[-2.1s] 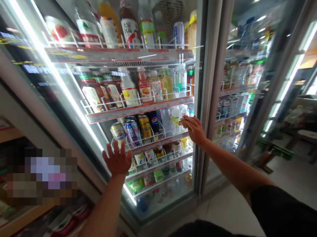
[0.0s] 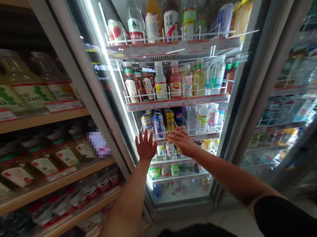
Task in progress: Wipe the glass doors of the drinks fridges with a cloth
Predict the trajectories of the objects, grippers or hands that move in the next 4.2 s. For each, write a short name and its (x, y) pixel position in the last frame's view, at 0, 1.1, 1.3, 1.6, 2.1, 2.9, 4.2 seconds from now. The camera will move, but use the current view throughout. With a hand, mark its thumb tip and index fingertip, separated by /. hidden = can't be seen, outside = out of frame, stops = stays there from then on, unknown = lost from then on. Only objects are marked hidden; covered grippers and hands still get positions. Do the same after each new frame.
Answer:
small pink patterned cloth: (173, 135) (169, 144) (165, 124) (178, 138) (185, 132) (186, 125) (180, 122)
left hand: (155, 140)/(152, 132) (174, 151)/(178, 143) (173, 135)/(174, 126) (181, 142)/(184, 133) (183, 138)/(190, 131) (188, 134)/(195, 126) (183, 131)/(189, 125)
right hand: (172, 141)/(164, 138) (204, 129)/(203, 120) stops

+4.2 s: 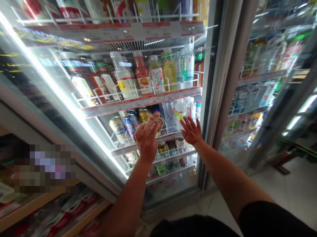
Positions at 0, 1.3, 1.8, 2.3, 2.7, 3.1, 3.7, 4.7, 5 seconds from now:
small pink patterned cloth: (151, 125) (154, 120) (150, 120) (141, 130) (128, 129) (121, 139) (112, 144) (137, 138) (142, 123)
left hand: (155, 134)/(161, 127) (158, 130)/(164, 123) (154, 129)/(161, 122) (145, 139)/(152, 132) (133, 138)/(139, 132) (127, 146)/(134, 139) (119, 151)/(122, 145) (140, 143)/(144, 137) (146, 134)/(151, 126)

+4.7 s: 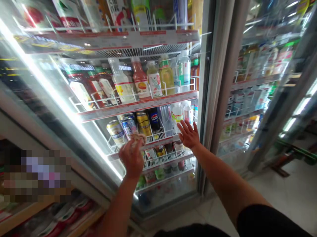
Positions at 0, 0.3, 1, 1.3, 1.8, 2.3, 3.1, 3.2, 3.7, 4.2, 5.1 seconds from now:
small pink patterned cloth: (135, 142) (140, 127) (170, 137) (170, 137) (173, 139) (178, 124) (145, 131) (147, 119) (139, 124) (128, 141) (157, 143)
left hand: (137, 148)/(142, 141) (144, 138)/(149, 130) (168, 143)/(175, 136) (168, 143)/(175, 136) (167, 150)/(172, 143) (122, 151)/(116, 140) (124, 151)/(118, 141) (124, 151)/(118, 141) (124, 152)/(117, 141) (123, 152)/(115, 141) (123, 151)/(115, 141)
right hand: (179, 133)/(176, 124) (179, 132)/(177, 123) (179, 133)/(176, 124) (179, 134)/(176, 124) (173, 150)/(164, 144) (178, 133)/(171, 129) (152, 140)/(140, 137) (151, 133)/(141, 129) (143, 138)/(133, 132) (134, 144)/(118, 140) (160, 144)/(150, 141)

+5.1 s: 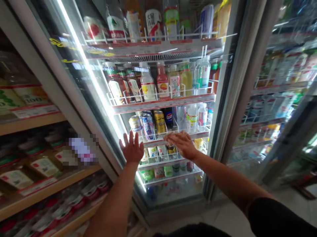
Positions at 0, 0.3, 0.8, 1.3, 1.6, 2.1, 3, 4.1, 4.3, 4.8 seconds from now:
small pink patterned cloth: (174, 138) (188, 124) (206, 126) (192, 126) (179, 101) (153, 107) (159, 115) (199, 124) (190, 132) (165, 143)
right hand: (176, 139)/(168, 135) (188, 133)/(181, 128) (205, 134)/(200, 128) (193, 128)/(190, 120) (178, 114)/(172, 103) (153, 116)/(145, 109) (160, 120)/(150, 113) (199, 131)/(192, 127) (191, 136)/(186, 131) (166, 145)/(157, 142)

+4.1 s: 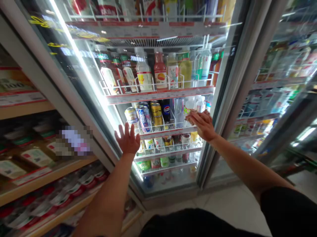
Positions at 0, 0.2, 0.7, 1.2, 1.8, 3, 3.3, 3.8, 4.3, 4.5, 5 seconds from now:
small pink patterned cloth: (196, 117) (187, 125) (161, 135) (153, 133) (153, 99) (189, 107) (194, 124) (204, 105) (174, 72) (155, 84) (125, 102)
right hand: (196, 125)/(189, 120) (188, 129)/(183, 124) (163, 137)/(153, 134) (154, 137)/(144, 135) (155, 113)/(143, 105) (189, 117)/(181, 112) (194, 125)/(187, 122) (204, 111)/(199, 104) (174, 84)/(166, 73) (158, 90)/(147, 77) (130, 104)/(115, 100)

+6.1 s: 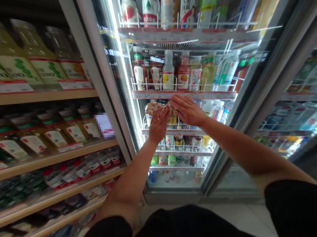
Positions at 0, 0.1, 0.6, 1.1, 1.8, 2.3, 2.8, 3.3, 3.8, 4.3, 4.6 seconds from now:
small pink patterned cloth: (157, 109) (159, 114) (150, 120) (159, 123) (181, 112) (188, 113) (183, 114) (173, 101) (172, 112) (164, 115) (155, 104)
left hand: (166, 122)/(171, 113) (165, 125)/(171, 119) (156, 124)/(158, 121) (163, 125)/(167, 122) (186, 121)/(193, 117) (197, 123)/(203, 120) (190, 122)/(196, 120) (180, 106)/(186, 102) (176, 113)/(182, 110) (168, 116)/(174, 114) (162, 112)/(166, 108)
right hand: (177, 111)/(170, 100) (191, 104)/(188, 92) (199, 105)/(198, 92) stops

